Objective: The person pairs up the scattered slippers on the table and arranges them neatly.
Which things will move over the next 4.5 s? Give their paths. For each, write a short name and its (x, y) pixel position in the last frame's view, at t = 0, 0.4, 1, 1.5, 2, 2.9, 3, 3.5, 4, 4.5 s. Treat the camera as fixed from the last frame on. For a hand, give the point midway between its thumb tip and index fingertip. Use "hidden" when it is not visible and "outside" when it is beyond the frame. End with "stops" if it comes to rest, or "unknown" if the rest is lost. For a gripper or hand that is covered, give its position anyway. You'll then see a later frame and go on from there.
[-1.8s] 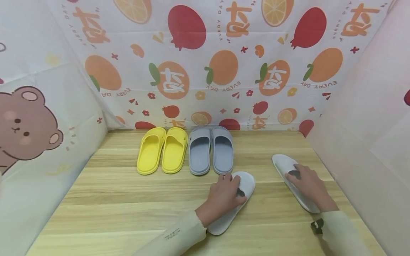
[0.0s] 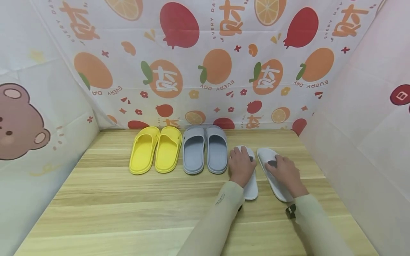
white slipper: (245, 171) (244, 166) (243, 159) (242, 157) (241, 154) (241, 151) stops
white slipper: (274, 173) (270, 168) (266, 161) (264, 159) (263, 155) (261, 150) stops
left hand: (238, 158) (237, 152) (234, 145) (234, 143) (231, 139) stops
right hand: (262, 160) (257, 156) (254, 151) (253, 150) (252, 146) (249, 141) stops

